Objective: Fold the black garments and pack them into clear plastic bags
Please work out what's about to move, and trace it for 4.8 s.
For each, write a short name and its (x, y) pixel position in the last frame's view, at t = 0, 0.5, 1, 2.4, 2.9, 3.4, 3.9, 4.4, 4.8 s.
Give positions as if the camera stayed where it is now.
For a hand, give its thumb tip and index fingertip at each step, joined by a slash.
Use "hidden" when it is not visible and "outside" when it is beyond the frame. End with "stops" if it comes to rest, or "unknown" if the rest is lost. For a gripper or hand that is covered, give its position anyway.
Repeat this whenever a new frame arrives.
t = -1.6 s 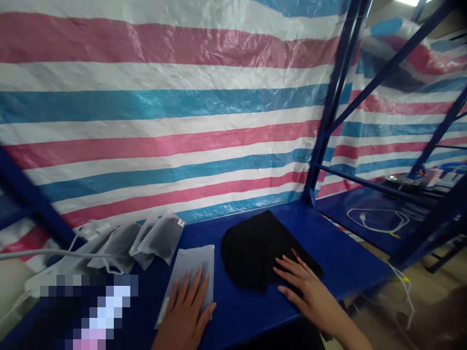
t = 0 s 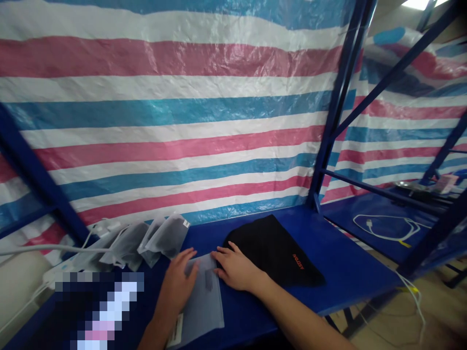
black garment with orange logo: (168, 240) (174, 239) (223, 225) (225, 231) (227, 222) (228, 224) (236, 218) (224, 231) (223, 231)
clear plastic zip bag: (198, 300) (196, 282) stops
clear plastic zip bag: (169, 238) (175, 237) (223, 223) (224, 230) (228, 221) (227, 224) (193, 211) (209, 222) (216, 220)
left hand: (196, 261)/(197, 251) (174, 224)/(169, 226) (215, 228)/(219, 230) (213, 230)/(219, 226) (217, 226)/(218, 222) (211, 223)/(211, 224) (184, 215)/(180, 215) (197, 222)/(200, 223) (211, 229)/(218, 220)
right hand: (216, 271)/(210, 255) (205, 276)/(205, 259) (236, 225)/(232, 223) (233, 231)/(226, 223) (228, 230)/(226, 223) (228, 232)/(226, 226) (237, 223)/(236, 216) (236, 237)/(222, 222) (236, 236)/(220, 222)

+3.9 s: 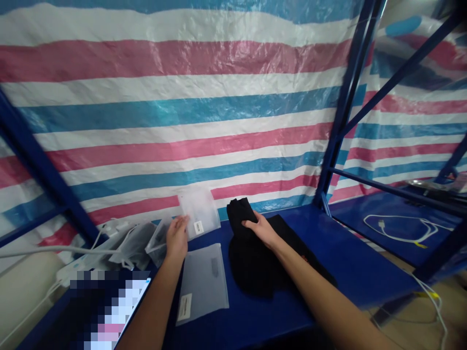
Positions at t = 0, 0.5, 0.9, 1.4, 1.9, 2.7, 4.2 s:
black garment with orange logo: (242, 218) (230, 231) (229, 231) (229, 235) (228, 237) (239, 224) (232, 229)
clear plastic zip bag: (198, 211) (214, 222) (222, 220) (221, 223) (219, 224) (208, 250) (201, 280)
left hand: (190, 215)/(185, 215) (203, 222)/(206, 223) (217, 229)/(224, 220) (222, 231)/(226, 229) (221, 232)/(227, 232) (207, 269)/(215, 262) (204, 223)/(198, 215)
right hand: (243, 223)/(241, 215) (242, 238)/(228, 222) (242, 236)/(226, 222) (239, 242)/(222, 231) (240, 241)/(223, 233) (248, 231)/(238, 219) (258, 204)/(252, 206)

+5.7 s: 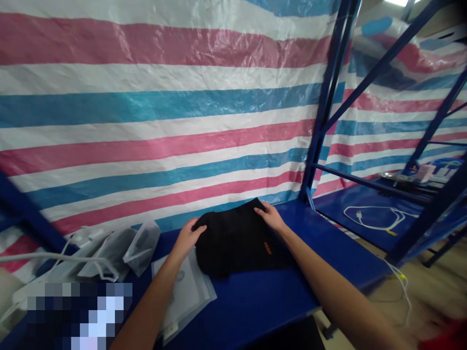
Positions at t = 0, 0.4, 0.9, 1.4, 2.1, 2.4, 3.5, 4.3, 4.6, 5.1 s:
black garment with orange logo: (233, 238) (234, 241) (236, 244) (236, 245) (238, 243) (237, 243) (235, 243) (231, 247) stops
left hand: (206, 225)/(205, 220) (201, 268)/(220, 249) (208, 280)/(221, 266) (219, 247)/(220, 245) (219, 255)/(222, 238) (225, 260)/(230, 243) (211, 277)/(224, 273) (217, 286)/(224, 274) (215, 280)/(224, 275) (187, 247)/(189, 235)
right hand: (254, 209)/(253, 204) (286, 261)/(277, 255) (285, 267)/(282, 260) (224, 260)/(225, 247) (225, 251)/(230, 245) (230, 250)/(227, 238) (283, 266)/(265, 265) (200, 232)/(195, 226) (202, 226)/(201, 226) (207, 218)/(207, 212)

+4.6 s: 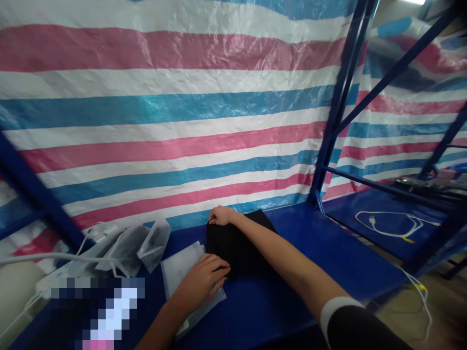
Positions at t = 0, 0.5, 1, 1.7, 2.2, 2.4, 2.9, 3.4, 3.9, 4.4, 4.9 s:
black garment with orange logo: (238, 245) (243, 247) (251, 252) stops
black garment with orange logo: (154, 247) (154, 247) (154, 247) (154, 247) (154, 247) (154, 247) (154, 247) (170, 243) (227, 227) (221, 230) (221, 232)
clear plastic zip bag: (189, 284) (189, 284) (189, 284) (189, 284) (186, 302) stops
clear plastic zip bag: (155, 245) (155, 245) (155, 245) (155, 245) (155, 245) (155, 245) (155, 245) (170, 241) (224, 225) (218, 228) (219, 230)
left hand: (225, 278)/(234, 274) (198, 245)/(199, 233) (189, 254)/(188, 242) (181, 242)/(185, 239) (194, 252)/(197, 247) (194, 258)/(200, 249) (190, 251)/(193, 242) (163, 245)/(168, 247) (210, 220)/(214, 235) (210, 233)/(207, 252) (214, 238)/(209, 258)
right hand: (210, 225)/(209, 225) (217, 217)/(216, 211) unknown

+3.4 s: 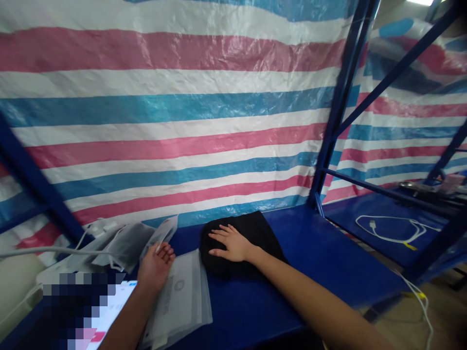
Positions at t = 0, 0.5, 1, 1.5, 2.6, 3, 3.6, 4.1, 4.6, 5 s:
black garment with orange logo: (161, 239) (214, 224) (209, 227) (209, 229) (209, 229) (210, 229) (212, 238) (233, 219) (221, 236) (223, 229)
clear plastic zip bag: (161, 237) (211, 222) (209, 225) (210, 227) (210, 227) (211, 227) (216, 235) (195, 223) (199, 227) (209, 222)
left hand: (160, 242)/(164, 244) (206, 219)/(210, 234) (206, 232)/(202, 251) (209, 237)/(203, 257) (199, 230)/(194, 246) (202, 229)/(209, 246) (206, 230)/(210, 235) (182, 223)/(187, 230) (188, 221)/(196, 226) (211, 240)/(212, 228)
right hand: (211, 255)/(208, 235) (220, 233)/(219, 216) (215, 243)/(207, 236) (213, 246)/(209, 246) (235, 228)/(232, 226) (225, 233)/(221, 217) (219, 239)/(216, 230) (242, 211)/(239, 212) (228, 227)/(228, 228) (234, 217)/(229, 220)

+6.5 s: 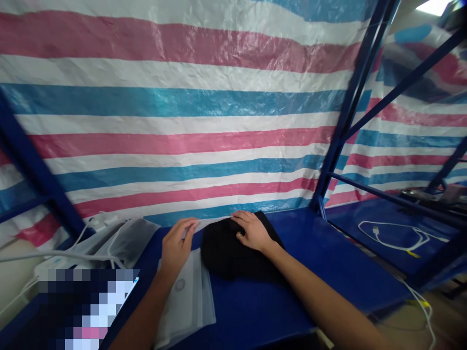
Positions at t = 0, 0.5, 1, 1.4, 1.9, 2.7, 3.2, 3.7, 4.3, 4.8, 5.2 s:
black garment with orange logo: (231, 230) (232, 231) (239, 219) (228, 220) (228, 222) (247, 240) stops
clear plastic zip bag: (208, 223) (167, 232) (188, 296) stops
left hand: (195, 226)/(199, 224) (161, 236)/(161, 231) (213, 261)/(218, 251) (223, 219)/(221, 212) (204, 216)/(202, 212) (218, 226)/(219, 213) (211, 262)/(226, 253) (222, 258)/(227, 247) (221, 260)/(225, 251) (230, 264)/(239, 253) (223, 263)/(228, 247)
right hand: (240, 234)/(229, 218) (240, 233)/(231, 216) (242, 212)/(239, 208) (241, 214)/(241, 206) (247, 214)/(249, 210) (281, 215)/(282, 213) (280, 241)/(268, 237) (234, 255)/(229, 255) (229, 257)/(226, 256) (235, 253)/(229, 241) (229, 253)/(226, 246)

